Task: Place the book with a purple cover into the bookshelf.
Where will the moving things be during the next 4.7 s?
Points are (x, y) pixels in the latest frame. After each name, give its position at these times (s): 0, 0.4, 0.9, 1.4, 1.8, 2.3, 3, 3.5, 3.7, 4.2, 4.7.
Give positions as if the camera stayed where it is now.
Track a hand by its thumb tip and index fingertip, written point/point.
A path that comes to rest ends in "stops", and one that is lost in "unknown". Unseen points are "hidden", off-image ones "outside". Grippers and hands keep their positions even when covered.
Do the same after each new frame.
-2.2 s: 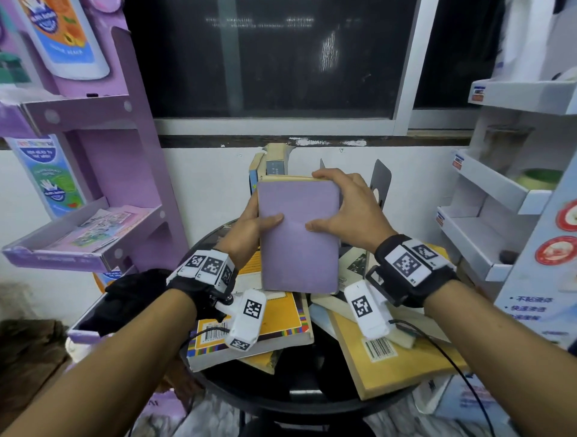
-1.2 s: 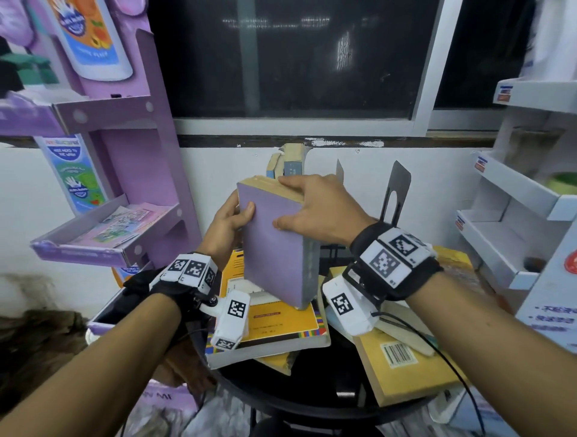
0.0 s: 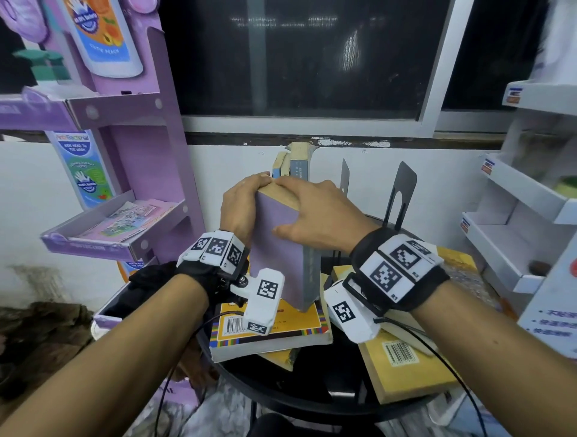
purple book with blue spine: (285, 247) (298, 238) (346, 206) (334, 197) (325, 198) (318, 204) (315, 207) stops
left hand: (267, 178)/(277, 175) (266, 161)/(284, 166) (297, 153)/(298, 151) (299, 159)/(297, 150) (297, 172)/(294, 155) stops
right hand: (275, 225)/(276, 178) (297, 209)/(296, 170) (345, 176)/(354, 156) (338, 172)/(341, 163) (321, 175)/(328, 168) (308, 183)/(317, 179) (302, 207)/(306, 169) stops

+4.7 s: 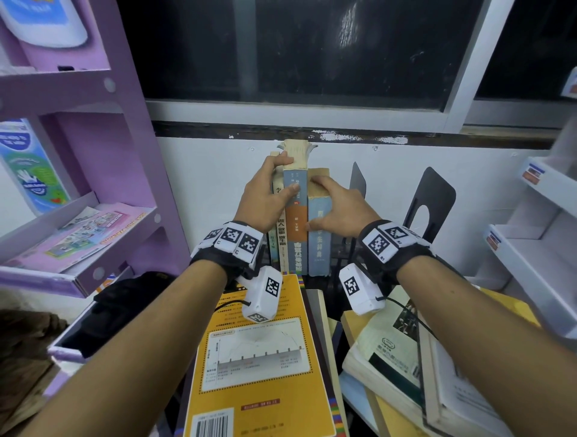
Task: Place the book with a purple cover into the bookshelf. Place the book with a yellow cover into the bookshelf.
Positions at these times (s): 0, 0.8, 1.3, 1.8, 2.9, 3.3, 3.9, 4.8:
yellow and white book with painting cover: (462, 374) (462, 374) (462, 374) (480, 354) (488, 356) (490, 330) (478, 296) (442, 288)
left hand: (295, 183)/(291, 161) (308, 207)/(289, 169) (436, 283)/(405, 245) (494, 337)/(437, 295) (493, 359)/(444, 286) (486, 347)/(448, 258) (455, 302)/(425, 196) (425, 246)/(412, 202)
right hand: (304, 227)/(312, 178) (366, 245)/(366, 220) (471, 295)/(466, 276) (529, 335)/(533, 306) (518, 342)/(529, 344) (530, 320)/(554, 288) (519, 302)/outside (500, 266)/(504, 201)

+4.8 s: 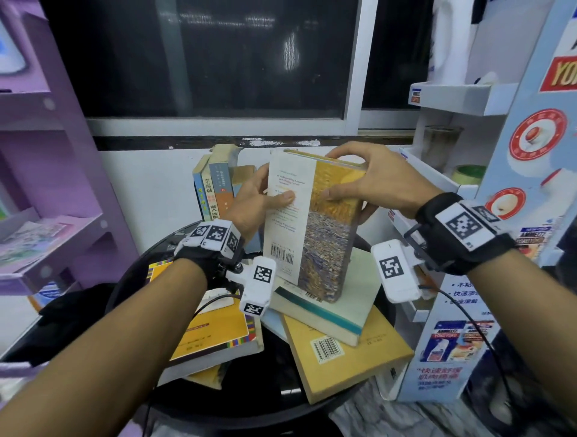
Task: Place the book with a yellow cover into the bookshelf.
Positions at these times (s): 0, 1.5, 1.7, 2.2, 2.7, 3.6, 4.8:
yellow and white book with painting cover: (311, 225) (279, 191) (279, 190) (274, 190) (266, 190) (261, 195) (260, 200)
left hand: (296, 198)/(290, 173) (255, 196)/(257, 177) (247, 195)/(253, 180) (246, 194)/(249, 178) (245, 195)/(247, 179) (245, 195)/(249, 177) (254, 199)/(251, 180)
right hand: (320, 195)/(326, 160) (275, 167)/(286, 141) (280, 164)/(288, 139) (276, 165)/(283, 137) (265, 162)/(272, 149) (258, 164)/(269, 155) (258, 208)/(250, 165)

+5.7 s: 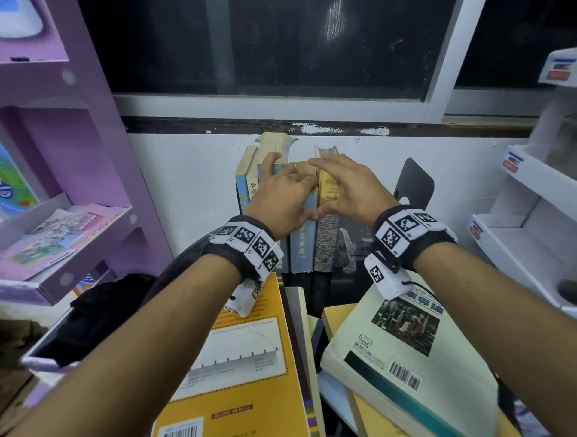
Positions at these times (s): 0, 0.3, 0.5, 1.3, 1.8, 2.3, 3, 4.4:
bright yellow book with black spine: (234, 365) (234, 365) (234, 365) (234, 365) (234, 365) (234, 365) (230, 361) (228, 292)
left hand: (317, 215)/(310, 184) (315, 216)/(307, 186) (315, 214)/(307, 188) (305, 214)/(307, 179) (276, 227)/(276, 186) (241, 278)/(230, 239) (212, 338)/(192, 301) (191, 229)/(155, 170)
right hand: (313, 215)/(311, 160) (315, 214)/(308, 161) (317, 212)/(309, 161) (321, 204)/(321, 155) (320, 218)/(326, 167) (264, 281)/(282, 241) (243, 322)/(277, 299) (257, 248)/(300, 176)

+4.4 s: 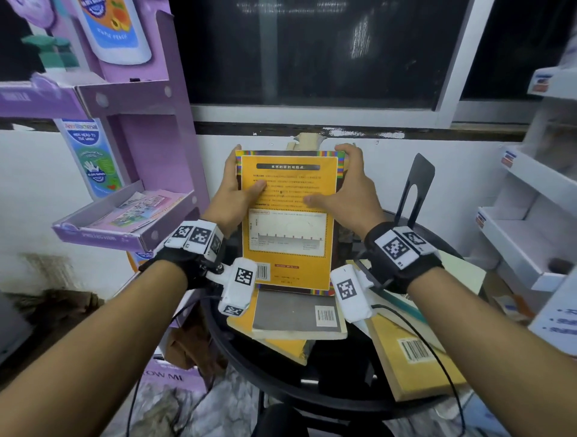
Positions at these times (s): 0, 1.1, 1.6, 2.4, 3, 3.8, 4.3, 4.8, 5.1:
bright yellow book with black spine: (287, 221) (299, 220) (362, 219) (431, 146) (410, 155) (370, 176) (367, 182) stops
left hand: (261, 186)/(239, 148) (266, 155)/(269, 154) (308, 142)/(310, 139) (356, 150)/(355, 135) (366, 156)/(359, 147) (369, 177)/(358, 145) stops
right hand: (304, 197)/(334, 152) (317, 187)/(308, 144) (372, 157)/(366, 128) (456, 79)/(471, 58) (424, 111)/(434, 96) (369, 142)/(377, 131) (361, 143)/(368, 140) (359, 143)/(368, 135) (359, 143)/(368, 135)

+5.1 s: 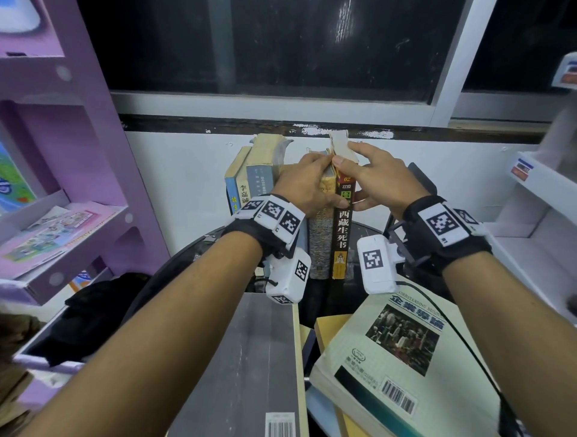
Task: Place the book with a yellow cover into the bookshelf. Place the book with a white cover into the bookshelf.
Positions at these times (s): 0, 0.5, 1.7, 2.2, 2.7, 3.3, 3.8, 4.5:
bright yellow book with black spine: (342, 213) (345, 213) (379, 258) stops
white book with teal stripe and city photo: (406, 360) (406, 360) (406, 360) (406, 360) (403, 347) (400, 345) (400, 326) (415, 274)
left hand: (345, 202)/(332, 159) (347, 202)/(332, 157) (353, 225)/(336, 173) (395, 313)/(360, 257) (389, 370)/(361, 332) (386, 360)/(351, 326) (381, 342)/(372, 302) (365, 299)/(359, 245)
right hand: (334, 155)/(347, 140) (344, 153)/(351, 141) (364, 207)/(370, 185) (415, 286)/(421, 278) (452, 342)/(462, 334) (466, 363)/(480, 349) (458, 357)/(482, 320) (485, 268)/(549, 238)

